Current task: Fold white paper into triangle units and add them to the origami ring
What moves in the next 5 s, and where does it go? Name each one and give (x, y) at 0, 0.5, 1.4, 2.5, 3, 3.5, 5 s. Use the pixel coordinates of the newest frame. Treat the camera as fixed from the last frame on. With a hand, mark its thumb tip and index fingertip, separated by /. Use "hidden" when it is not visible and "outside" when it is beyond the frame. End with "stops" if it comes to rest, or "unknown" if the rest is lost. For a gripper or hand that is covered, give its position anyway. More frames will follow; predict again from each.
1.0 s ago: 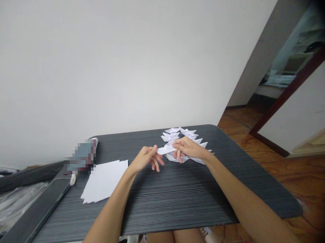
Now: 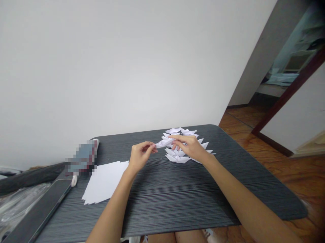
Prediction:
folded white paper boat: (164, 143) (163, 150) (165, 145) (162, 142) (163, 142) (163, 142) (159, 143)
left hand: (156, 146)/(157, 147) (163, 152)/(163, 148) (160, 148)/(161, 149) (156, 145)/(156, 145) (155, 144)/(155, 144) (154, 145)/(155, 145) (162, 149)/(165, 149)
right hand: (174, 143)/(167, 140) (169, 149)/(166, 152) (170, 146)/(168, 147) (171, 143)/(170, 142) (170, 141)/(172, 139) (169, 143)/(171, 145) (165, 147)/(166, 148)

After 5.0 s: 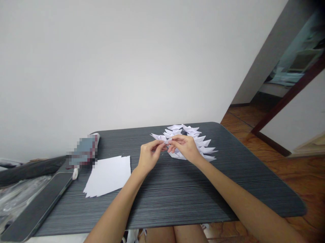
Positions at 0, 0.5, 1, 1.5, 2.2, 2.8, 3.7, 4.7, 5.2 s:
left hand: (165, 145)/(167, 145) (165, 145)/(167, 146) (168, 146)/(169, 146) (169, 147)/(170, 149) (161, 141)/(162, 141) (159, 139)/(161, 140) (159, 140)/(161, 143) (160, 142)/(166, 141) (165, 145)/(168, 144)
right hand: (168, 142)/(169, 144) (167, 146)/(168, 146) (169, 149)/(167, 147) (170, 149)/(171, 149) (174, 141)/(173, 141) (173, 137)/(175, 133) (171, 142)/(170, 144) (170, 140)/(172, 140) (170, 141)/(172, 141)

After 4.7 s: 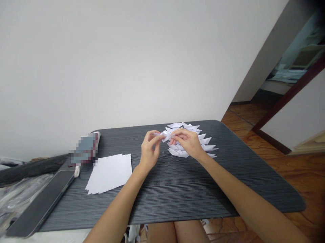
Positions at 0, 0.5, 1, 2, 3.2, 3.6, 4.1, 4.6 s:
folded white paper boat: (166, 136) (164, 137) (164, 136) (166, 137) (167, 139) (162, 155) (160, 157) (167, 137)
left hand: (161, 140)/(167, 138) (166, 143)/(169, 142) (166, 143)/(171, 141) (159, 137)/(161, 138) (165, 140)/(165, 139) (165, 149)/(165, 150) (163, 152)/(162, 154) (156, 134)/(159, 135)
right hand: (171, 137)/(173, 138) (171, 138)/(173, 139) (170, 139)/(173, 138) (173, 137)/(175, 137) (173, 137)/(173, 136) (167, 150)/(167, 150) (168, 156)/(166, 156) (173, 139)/(175, 138)

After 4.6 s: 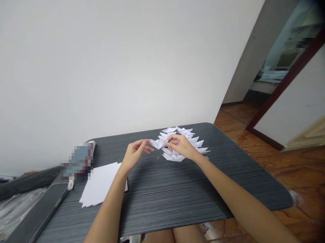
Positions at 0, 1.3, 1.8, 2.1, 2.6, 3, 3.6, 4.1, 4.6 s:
folded white paper boat: (159, 144) (176, 167) (181, 167) (182, 167) (192, 166) (195, 166) (195, 166) (195, 161) (190, 161)
white square paper sheet: (101, 184) (101, 184) (101, 184) (101, 184) (101, 184) (101, 184) (101, 184) (102, 184) (131, 185)
left hand: (148, 142)/(152, 142) (160, 166)/(161, 160) (164, 178)/(166, 170) (173, 171)/(177, 164) (182, 165)/(183, 161) (184, 163)/(184, 161) (109, 194)/(111, 178) (102, 200)/(108, 193) (116, 184)/(114, 187)
right hand: (165, 145)/(167, 144) (185, 167)/(186, 167) (194, 169)/(189, 161) (194, 168)/(187, 163) (204, 164)/(199, 163) (217, 170)/(211, 169) (210, 185)/(201, 182) (198, 174)/(190, 170) (182, 189)/(175, 186)

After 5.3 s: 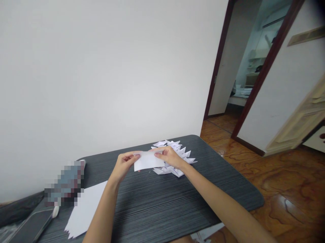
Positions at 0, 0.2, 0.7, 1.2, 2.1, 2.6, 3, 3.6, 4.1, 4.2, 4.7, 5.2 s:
white square paper sheet: (149, 161) (152, 168) (151, 168) (152, 164) (156, 173) (156, 174) (154, 176) (147, 171) (141, 168) (135, 164) (142, 169) (146, 186)
left hand: (139, 157)/(142, 157) (139, 167)/(145, 169) (151, 165)/(155, 162) (155, 165)/(158, 165) (154, 165)/(156, 163) (154, 166)/(156, 165) (152, 164)/(154, 166) (144, 159)/(146, 161) (137, 157)/(139, 158) (131, 156)/(134, 156) (136, 158)/(138, 155) (151, 171)/(150, 175)
right hand: (155, 157)/(150, 154) (159, 163)/(151, 162) (164, 153)/(157, 146) (161, 163)/(158, 161) (158, 163)/(158, 165) (158, 163)/(158, 166) (157, 161)/(157, 162) (153, 169)/(155, 171) (152, 174)/(157, 174) (154, 176)/(157, 176) (150, 170)/(153, 177) (149, 178)/(155, 184)

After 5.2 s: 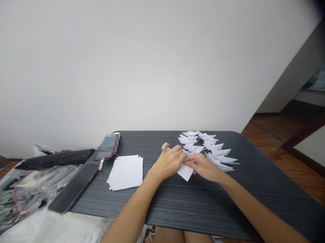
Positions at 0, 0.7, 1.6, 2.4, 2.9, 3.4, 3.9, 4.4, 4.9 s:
white square paper sheet: (185, 171) (182, 159) (192, 156) (191, 155) (190, 155) (193, 155) (195, 148) (190, 150) (192, 156)
left hand: (183, 157)/(180, 160) (112, 140)/(113, 139) (189, 149)/(190, 151) (183, 146)/(185, 146) (185, 144)/(186, 153) (186, 147)/(186, 156) (193, 154)/(189, 143) (185, 147)/(184, 145) (189, 151)/(189, 144)
right hand: (181, 163)/(186, 170) (186, 158)/(189, 166) (197, 143)/(196, 146) (196, 151)/(191, 154) (197, 151)/(196, 159) (198, 151)/(194, 153) (197, 141)/(195, 145) (194, 148)/(191, 143) (193, 149)/(193, 152)

